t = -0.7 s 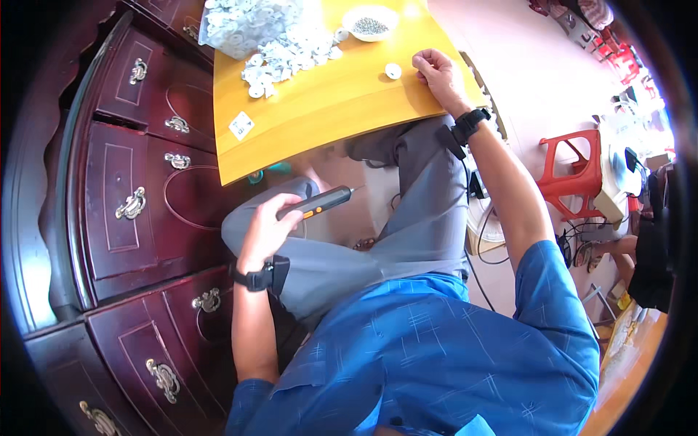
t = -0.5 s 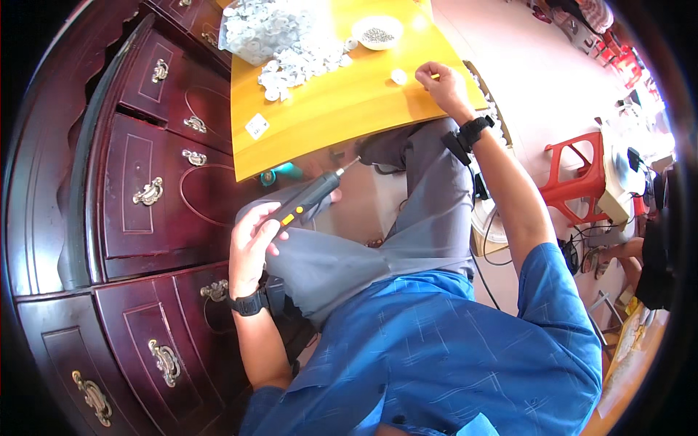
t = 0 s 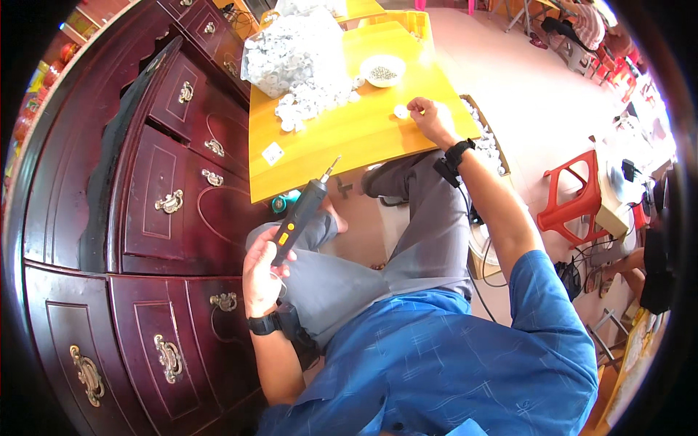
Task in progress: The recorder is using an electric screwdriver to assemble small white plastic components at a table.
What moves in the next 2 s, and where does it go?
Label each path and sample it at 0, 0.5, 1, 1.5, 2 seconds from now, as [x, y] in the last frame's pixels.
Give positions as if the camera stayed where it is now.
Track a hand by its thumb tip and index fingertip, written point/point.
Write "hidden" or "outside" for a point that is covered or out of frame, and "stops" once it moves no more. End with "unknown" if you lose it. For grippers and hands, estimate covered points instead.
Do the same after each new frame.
black electric screwdriver with orange buttons: [298, 219] [284, 217] [302, 209] [318, 223] [350, 251]
small metal screw: hidden hidden [336, 143] [344, 167] [369, 187]
left hand: [268, 243]/[278, 231] [256, 246]/[269, 231] [275, 235]/[287, 224] [300, 249]/[308, 231] [334, 281]/[356, 253]
right hand: [408, 110]/[407, 108] [377, 69]/[373, 59] [347, 136]/[339, 139] [350, 152]/[350, 154] [356, 167]/[353, 166]

